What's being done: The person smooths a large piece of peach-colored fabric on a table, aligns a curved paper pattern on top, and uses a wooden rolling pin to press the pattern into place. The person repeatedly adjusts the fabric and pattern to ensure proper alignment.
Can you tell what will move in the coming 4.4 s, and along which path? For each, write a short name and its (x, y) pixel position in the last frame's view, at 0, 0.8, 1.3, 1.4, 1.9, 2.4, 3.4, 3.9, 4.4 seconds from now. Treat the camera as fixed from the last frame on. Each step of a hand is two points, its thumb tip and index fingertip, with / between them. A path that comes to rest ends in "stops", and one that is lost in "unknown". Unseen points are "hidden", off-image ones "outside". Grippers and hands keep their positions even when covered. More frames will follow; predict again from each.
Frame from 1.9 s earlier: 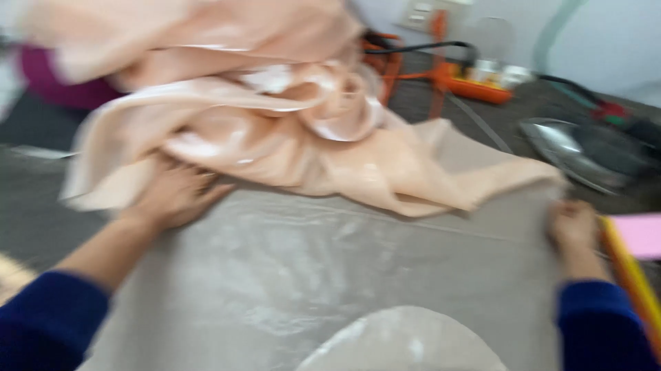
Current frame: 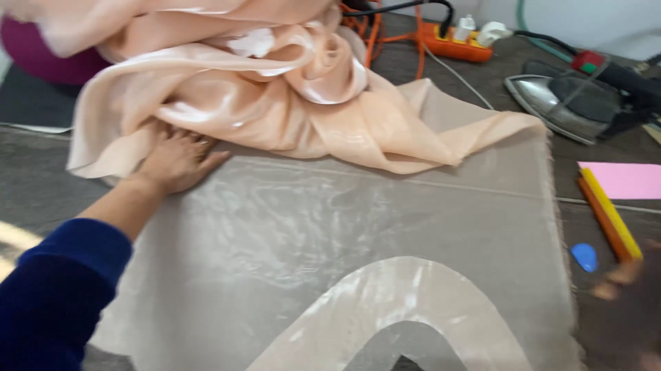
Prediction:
dark brown wooden block: (626, 322) (301, 171) (297, 185) stops
large sheer peach fabric: (315, 183) (315, 183) (315, 183) (315, 183) (315, 183) (310, 213) (337, 242) stops
left hand: (227, 152)/(226, 132) (229, 149)/(236, 138) (231, 148)/(235, 138) (231, 147)/(235, 138) (222, 146)/(228, 129) (180, 192)/(186, 156) outside/(124, 359) outside outside/(178, 350)
right hand: (582, 271)/(617, 231) (333, 200)/(330, 160) (330, 210)/(329, 175) (332, 208)/(331, 174) (387, 185)/(390, 152) outside/(585, 363) outside outside outside

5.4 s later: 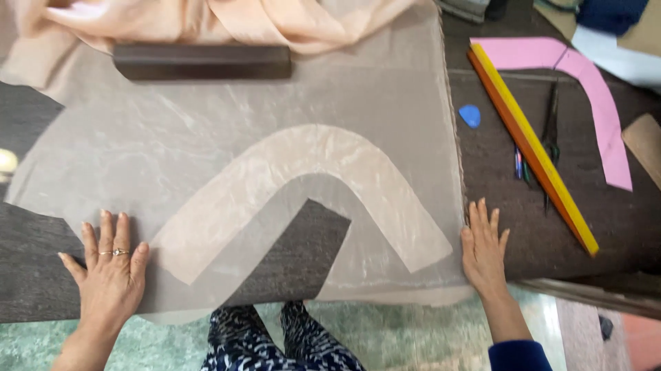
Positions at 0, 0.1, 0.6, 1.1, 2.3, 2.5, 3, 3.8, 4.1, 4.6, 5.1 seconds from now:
left hand: (144, 245)/(122, 215) (139, 240)/(116, 211) (141, 240)/(122, 209) (144, 241)/(122, 208) (202, 237)/(188, 201) (309, 252)/(314, 217) (357, 276)/(368, 242) (356, 283)/(366, 248) (351, 277)/(364, 244) (263, 241)/(263, 200) (94, 209)/(70, 175)
right hand: (467, 228)/(474, 203) (467, 226)/(473, 201) (455, 226)/(461, 202) (460, 224)/(468, 200) (471, 234)/(477, 210) (470, 238)/(477, 213) (464, 244)/(471, 218) (470, 247)/(476, 220) (475, 251)/(483, 224) (480, 239)/(487, 215) (470, 183)/(477, 158)

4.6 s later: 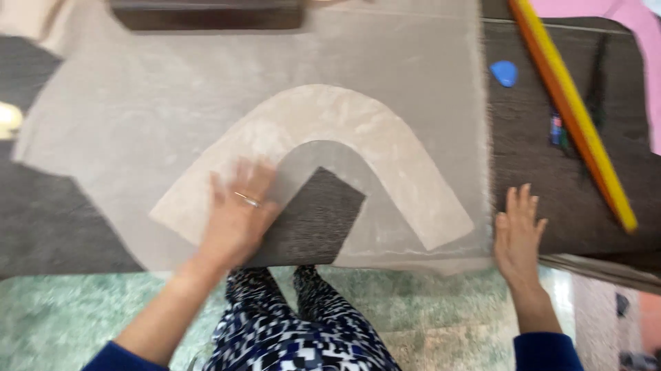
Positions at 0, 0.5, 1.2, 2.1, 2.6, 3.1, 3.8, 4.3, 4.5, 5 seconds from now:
left hand: (273, 208)/(273, 165) (103, 171)/(76, 135) (176, 87)/(168, 52) (193, 86)/(189, 52) stops
right hand: (503, 214)/(513, 188) (497, 153)/(508, 126) (480, 97)/(491, 74) (454, 86)/(464, 63) (455, 86)/(464, 63) (452, 82)/(463, 58) (454, 80)/(465, 59) (465, 81)/(480, 60) (466, 80)/(482, 60) (485, 77)/(504, 57)

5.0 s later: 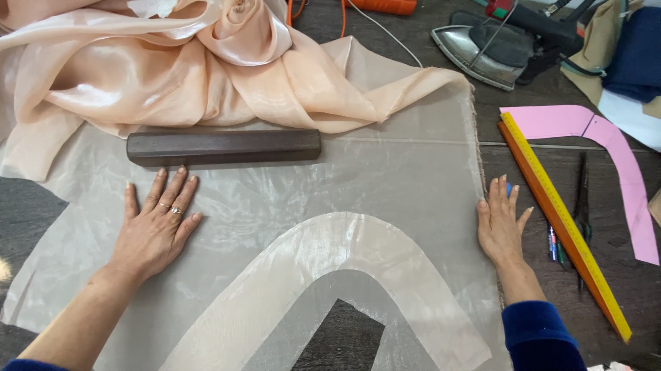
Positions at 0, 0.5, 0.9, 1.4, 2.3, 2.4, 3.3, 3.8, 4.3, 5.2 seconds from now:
dark brown wooden block: (224, 147) (224, 147) (224, 147) (224, 147) (224, 147) (224, 147) (226, 146) (228, 145) (247, 126) (308, 157)
left hand: (200, 216)/(195, 177) (193, 171)/(188, 134) (119, 169)/(78, 140) (161, 186)/(120, 156) (164, 181)/(130, 162) (164, 181)/(130, 162) (169, 180)/(134, 152) (168, 180)/(134, 151) (168, 179)/(136, 151) (173, 177)/(140, 149)
right hand: (484, 201)/(497, 178) (456, 192)/(466, 169) (455, 187)/(465, 165) (450, 187)/(461, 164) (454, 188)/(463, 166) (455, 188)/(465, 166) (250, 175)/(234, 126) (240, 166)/(227, 130) (269, 157)/(250, 112) (310, 178)/(303, 144)

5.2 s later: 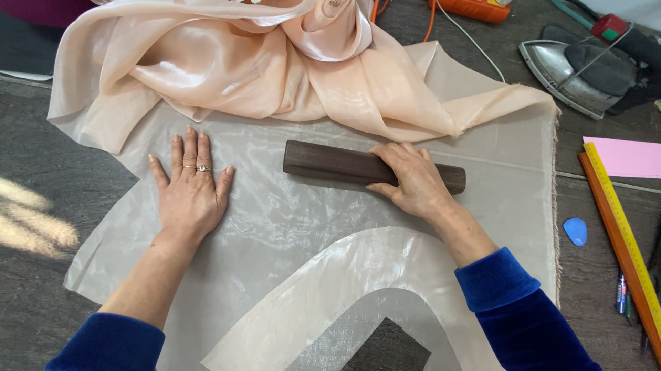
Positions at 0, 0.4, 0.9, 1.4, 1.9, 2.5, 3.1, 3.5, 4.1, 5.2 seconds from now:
dark brown wooden block: (374, 168) (381, 171) (389, 173) stops
right hand: (371, 189)/(369, 154) (376, 194)/(373, 159) (383, 194)/(382, 159) (385, 193)/(383, 159) (455, 194)/(475, 156) (396, 194)/(397, 160) (522, 190)/(534, 165) (514, 205)/(528, 182) (568, 217)/(581, 191) (593, 216)/(583, 203)

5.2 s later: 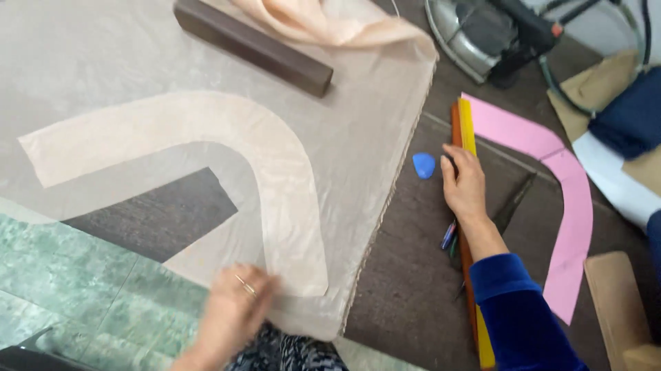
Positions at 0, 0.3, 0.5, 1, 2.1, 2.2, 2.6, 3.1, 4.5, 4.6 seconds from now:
large sheer peach fabric: (196, 43) (196, 43) (195, 49) (202, 64) (210, 80) (210, 81) (208, 78) (205, 74) (206, 66) (206, 66)
left hand: (274, 288)/(276, 277) (330, 324)/(319, 330) (341, 328)/(327, 334) (349, 331)/(333, 334) (345, 322)/(334, 328) (345, 322)/(335, 328) (342, 315)/(334, 322) (341, 314)/(333, 322) (357, 349)/(360, 319) (357, 352)/(359, 320)
right hand: (445, 159)/(443, 147) (435, 125)/(437, 124) (426, 102)/(432, 99) (414, 93)/(425, 90) (415, 95)/(425, 93) (415, 94)/(427, 93) (416, 92)/(426, 92) (418, 93)/(429, 92) (433, 121)/(418, 109) (430, 124)/(415, 113)

